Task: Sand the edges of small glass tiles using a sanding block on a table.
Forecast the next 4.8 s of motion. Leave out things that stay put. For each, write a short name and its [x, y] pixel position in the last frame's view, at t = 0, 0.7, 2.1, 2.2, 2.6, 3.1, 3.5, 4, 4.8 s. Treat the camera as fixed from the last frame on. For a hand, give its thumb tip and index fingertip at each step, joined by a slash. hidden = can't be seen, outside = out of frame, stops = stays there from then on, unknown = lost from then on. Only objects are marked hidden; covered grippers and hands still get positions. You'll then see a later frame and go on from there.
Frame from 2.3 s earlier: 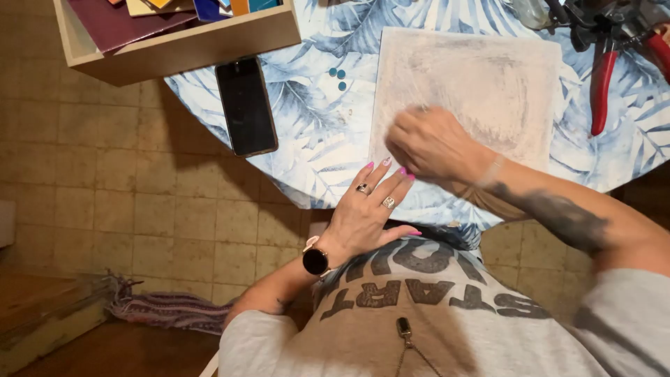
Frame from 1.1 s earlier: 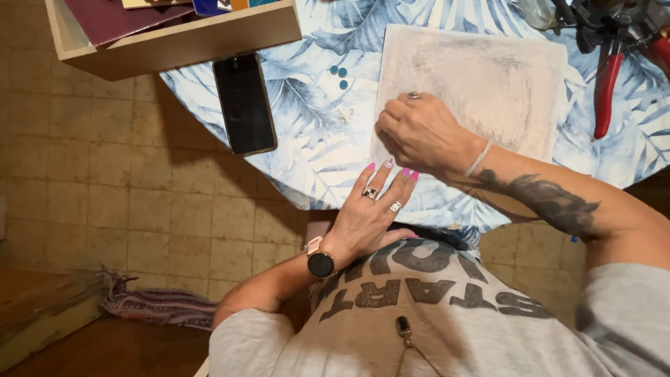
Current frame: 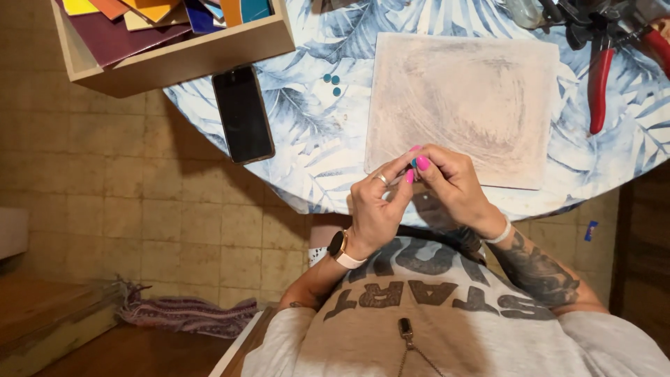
small round teal glass tile: [414, 163] hidden [418, 165] [419, 166] [418, 171] [419, 164] [420, 158] [421, 150] [415, 143]
left hand: [409, 173]/[414, 151] [419, 229]/[404, 171] [416, 172]/[420, 152] [415, 172]/[420, 154] [417, 178]/[418, 160] [418, 223]/[410, 179] [419, 222]/[408, 178] [428, 165]/[431, 134] [418, 155]/[422, 134]
right hand: [417, 159]/[413, 178] [429, 172]/[431, 170] [424, 160]/[424, 174] [425, 159]/[424, 176] [419, 166]/[422, 174] [375, 130]/[385, 126] [490, 148]/[518, 135] [423, 144]/[419, 162] [423, 129]/[419, 168]

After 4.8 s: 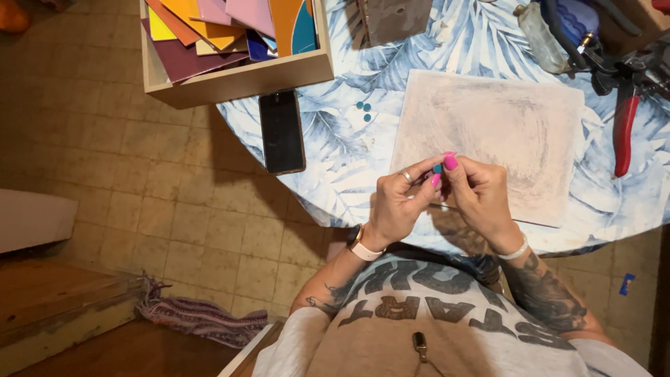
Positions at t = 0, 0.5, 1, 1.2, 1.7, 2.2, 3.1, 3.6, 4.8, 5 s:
left hand: [439, 180]/[444, 160] [437, 181]/[442, 157] [435, 184]/[441, 160] [432, 181]/[440, 161] [432, 184]/[433, 163] [433, 185]/[437, 167] [431, 244]/[423, 201] [434, 259]/[423, 202] [434, 253]/[425, 199] [434, 247]/[423, 199]
right hand: [446, 156]/[440, 192] [451, 157]/[433, 189] [442, 168]/[434, 183] [443, 168]/[434, 181] [442, 170]/[429, 185] [440, 172]/[428, 187] [410, 136]/[419, 139] [468, 211]/[470, 199] [483, 163]/[488, 153] [488, 159]/[491, 153]

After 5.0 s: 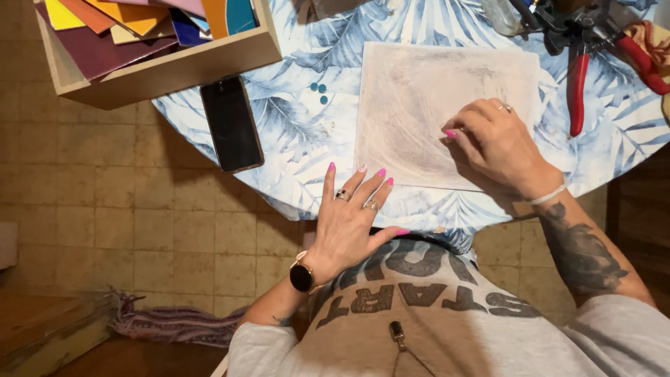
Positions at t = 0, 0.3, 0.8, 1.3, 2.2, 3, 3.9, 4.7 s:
small round teal glass tile: hidden hidden [413, 153] [418, 159] [402, 163] hidden [428, 169] hidden
left hand: [406, 232]/[391, 183] [409, 221]/[395, 178] [418, 163]/[422, 135] [420, 164]/[428, 144] [407, 168]/[411, 151] [414, 240]/[398, 181] stops
right hand: [452, 134]/[454, 127] [453, 141]/[457, 134] [421, 148]/[413, 152] [416, 148]/[423, 165] [409, 156]/[403, 167] [429, 187]/[437, 181] [430, 168]/[440, 179] [361, 132]/[375, 129]

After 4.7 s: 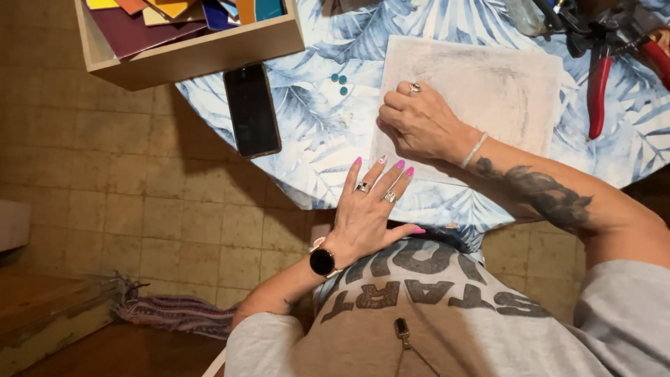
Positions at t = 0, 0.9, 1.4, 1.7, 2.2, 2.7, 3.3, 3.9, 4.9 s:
small round teal glass tile: hidden [435, 158] [427, 161] [421, 162] hidden hidden hidden [430, 147] [425, 149]
left hand: [426, 232]/[413, 172] [423, 185]/[417, 153] [425, 170]/[432, 150] [422, 170]/[424, 149] [421, 218]/[411, 177] [423, 166]/[418, 127] [431, 156]/[439, 135] [439, 155]/[446, 134] [425, 159]/[437, 127]
right hand: [377, 125]/[391, 122] [440, 162]/[446, 166] [430, 159]/[430, 176] [426, 157]/[422, 164] [399, 152]/[404, 144] [428, 149]/[428, 156] [422, 142]/[430, 165] [443, 131]/[427, 160] [434, 142]/[424, 164]

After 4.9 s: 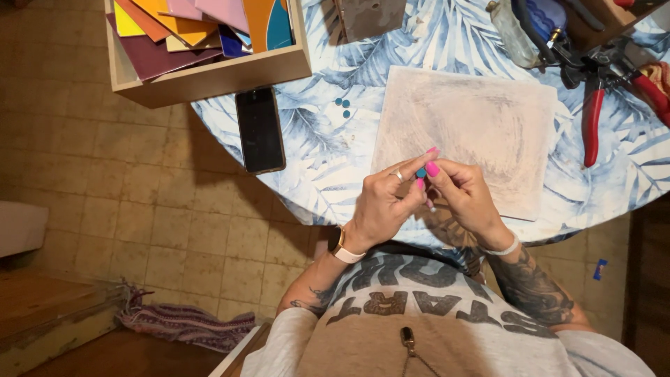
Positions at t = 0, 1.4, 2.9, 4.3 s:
small round teal glass tile: [421, 173] [382, 162] [418, 170] hidden
left hand: [421, 182]/[432, 153] [383, 171]/[394, 156] [417, 178]/[418, 161] [406, 242]/[404, 193]
right hand: [431, 166]/[420, 187] [498, 157]/[484, 140] [425, 165]/[422, 173] [399, 179]/[406, 171]

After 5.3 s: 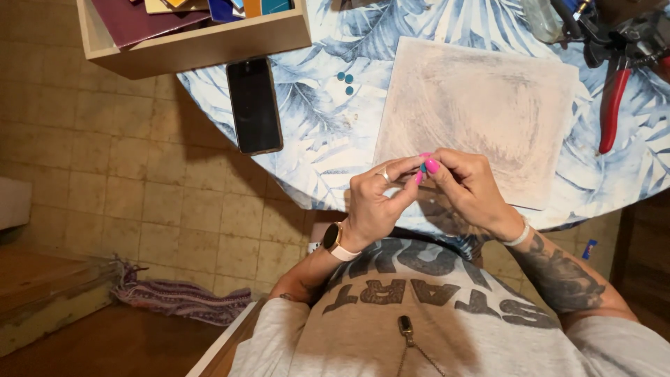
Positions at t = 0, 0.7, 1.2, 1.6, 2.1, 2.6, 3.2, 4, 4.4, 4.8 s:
small round teal glass tile: [424, 168] hidden hidden [422, 158] [419, 155] [414, 161] [430, 164] [448, 169] [438, 171] [435, 156]
left hand: [421, 177]/[423, 159] [415, 216]/[412, 177] [414, 195]/[412, 159] [413, 151]/[428, 135] [409, 161]/[428, 140] [413, 173]/[416, 147] [417, 218]/[411, 177] [432, 183]/[428, 153] [437, 179]/[439, 161] [427, 190]/[421, 161]
right hand: [428, 163]/[426, 181] [390, 121]/[403, 124] [470, 166]/[463, 156] [427, 153]/[415, 169] [430, 148]/[416, 164] [416, 156]/[408, 168] [454, 179]/[455, 174] [456, 168]/[455, 178] [443, 170]/[444, 180] [439, 153]/[442, 159]

